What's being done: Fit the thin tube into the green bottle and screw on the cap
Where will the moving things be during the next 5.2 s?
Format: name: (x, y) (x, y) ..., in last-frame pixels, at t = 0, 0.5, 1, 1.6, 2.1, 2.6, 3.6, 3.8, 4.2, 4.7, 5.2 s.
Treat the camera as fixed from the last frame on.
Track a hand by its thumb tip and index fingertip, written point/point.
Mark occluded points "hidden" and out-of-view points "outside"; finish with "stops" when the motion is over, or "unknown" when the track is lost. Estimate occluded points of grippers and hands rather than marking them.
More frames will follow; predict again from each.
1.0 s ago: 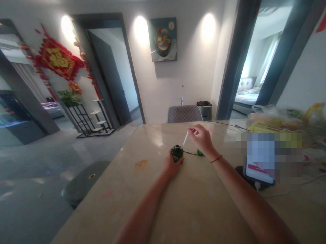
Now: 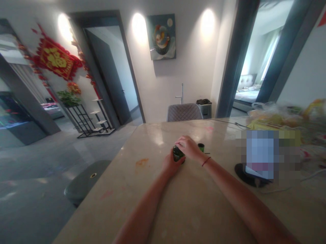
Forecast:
dark green glass bottle: (178, 154) (179, 153) (179, 153) (179, 153) (179, 153) (179, 152) (179, 152) (177, 148) (176, 140) (173, 141) (173, 141)
long thin dark reed: (206, 153) (196, 152) (189, 146) (192, 127) (172, 135) (170, 137) (172, 139) (171, 135) (170, 127) stops
left hand: (185, 158)/(177, 151) (185, 158)/(177, 151) (184, 158)/(177, 151) (184, 158)/(177, 151) (184, 158)/(177, 151) (177, 160)/(178, 150) (167, 151)/(169, 153) (167, 152)/(170, 154) (170, 153)/(173, 156) (167, 159)/(172, 146) (174, 156)/(173, 162)
right hand: (177, 144)/(175, 145) (188, 148)/(187, 149) (190, 148)/(191, 149) (191, 128)/(192, 129) (182, 146)/(182, 142) (179, 158)/(177, 146) (179, 163)/(178, 152) (177, 158)/(177, 149) (175, 149)/(178, 137) (193, 154)/(182, 146) (174, 133)/(176, 131)

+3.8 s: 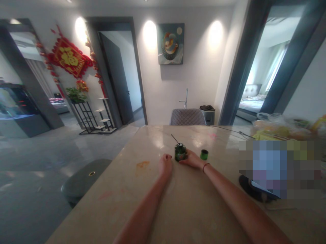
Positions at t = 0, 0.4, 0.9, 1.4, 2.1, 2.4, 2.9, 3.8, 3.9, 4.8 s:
dark green glass bottle: (180, 153) (179, 145) (177, 145) (177, 145) (177, 145) (177, 145) (177, 145) (177, 145) (177, 145) (177, 159)
green bottle cap: (204, 155) (204, 155) (204, 155) (204, 155) (204, 155) (204, 155) (204, 155) (180, 131) (177, 132) (179, 148)
short white tube: hidden hidden hidden hidden hidden (180, 132) (186, 142) (196, 160) stops
long thin dark reed: (175, 139) (174, 131) (173, 131) (173, 131) (174, 134) (185, 123) (190, 158) (192, 168) stops
left hand: (169, 156)/(172, 158) (173, 157)/(175, 161) (169, 163)/(174, 150) (176, 161)/(174, 168) (176, 161)/(174, 167) (175, 161)/(174, 167) (175, 161)/(174, 167) (175, 161)/(174, 167) (175, 161)/(174, 167) (182, 166)/(178, 155)
right hand: (179, 163)/(179, 154) (177, 154)/(181, 141) (196, 161)/(185, 151) (178, 137)/(179, 136) (174, 132)/(176, 133) (186, 120)/(185, 121) (190, 154)/(190, 158) (179, 135)/(182, 130) (175, 134)/(177, 131) (176, 155)/(179, 145)

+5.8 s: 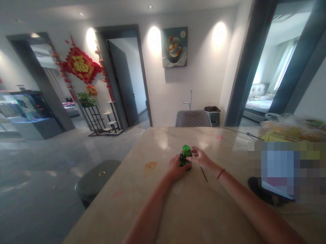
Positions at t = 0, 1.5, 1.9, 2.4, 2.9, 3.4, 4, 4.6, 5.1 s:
dark green glass bottle: (185, 160) (185, 148) (185, 148) (185, 148) (185, 153) (186, 160) (186, 159) (186, 161) (183, 158)
green bottle cap: (186, 150) (185, 138) (185, 138) (185, 138) (185, 150) (192, 149) (193, 149) (194, 152) (202, 144)
left hand: (190, 166)/(185, 154) (176, 150)/(175, 161) (173, 150)/(177, 164) (180, 158)/(173, 148) unknown
right hand: (187, 157)/(187, 147) (206, 143)/(208, 157) (208, 150)/(211, 164) (184, 139)/(186, 133) (181, 153)/(184, 147) (187, 150)/(191, 151) (189, 154)/(185, 139) (192, 157)/(188, 152) (203, 148)/(202, 142)

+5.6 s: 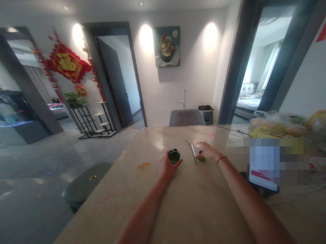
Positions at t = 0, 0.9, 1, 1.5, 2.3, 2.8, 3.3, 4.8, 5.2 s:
dark green glass bottle: (174, 157) (179, 153) (178, 151) stops
short white tube: (194, 150) (194, 150) (194, 150) (187, 143) (176, 132) hidden hidden hidden hidden
long thin dark reed: (193, 153) (193, 153) (193, 153) (193, 153) (193, 153) (193, 153) (191, 150) (177, 132) (177, 132)
left hand: (181, 160)/(172, 152) (168, 164)/(171, 156) (168, 163)/(171, 156) (167, 164)/(170, 155) (170, 162)/(171, 157) (170, 163)/(173, 160) (170, 163)/(173, 160) (170, 162)/(172, 150) (174, 161)/(171, 155)
right hand: (197, 158)/(195, 146) (179, 159)/(181, 148) (179, 157)/(181, 146) (189, 147)/(186, 144) (182, 128)/(181, 123) (186, 142)/(186, 140) (189, 145)/(190, 146) (192, 161)/(182, 152) (187, 148)/(186, 141)

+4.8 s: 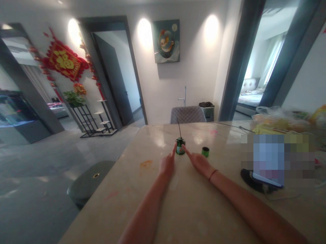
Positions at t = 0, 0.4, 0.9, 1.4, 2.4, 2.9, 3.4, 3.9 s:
long thin dark reed: (179, 129) (179, 129) (178, 128) (179, 130) (200, 161) stops
left hand: (172, 159)/(175, 147) (176, 158)/(174, 152) (177, 156)/(176, 163) (177, 157)/(177, 160) (178, 158)/(178, 152) (177, 158)/(177, 153) stops
right hand: (194, 158)/(185, 149) (189, 145)/(188, 138) (180, 138)/(181, 138) (181, 141)/(182, 140) (186, 139)/(191, 140) (183, 140)/(184, 140) (182, 141)/(180, 142) (181, 142)/(179, 143)

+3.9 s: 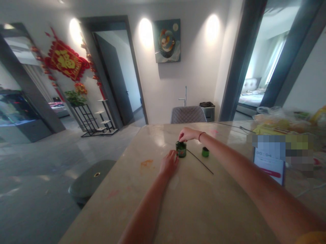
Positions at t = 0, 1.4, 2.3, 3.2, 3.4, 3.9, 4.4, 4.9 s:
green bottle cap: (205, 152) (184, 131) (180, 144) (178, 144) (179, 143) (177, 139) (180, 134) (180, 134)
short white tube: hidden (207, 163) (207, 163) hidden hidden (190, 148) (191, 143) (194, 148)
left hand: (177, 158)/(179, 155) (178, 158)/(179, 155) (183, 160)/(178, 152) (183, 159)/(173, 147) (183, 160)/(169, 147) (178, 157)/(176, 155) (178, 156)/(177, 157) (170, 147)/(173, 163)
right hand: (181, 142)/(179, 142) (184, 134)/(182, 128) (178, 150)/(182, 139) (216, 155)/(214, 156) (215, 154)/(212, 154) (195, 154)/(193, 156) (194, 146)/(193, 150) (201, 145)/(206, 160)

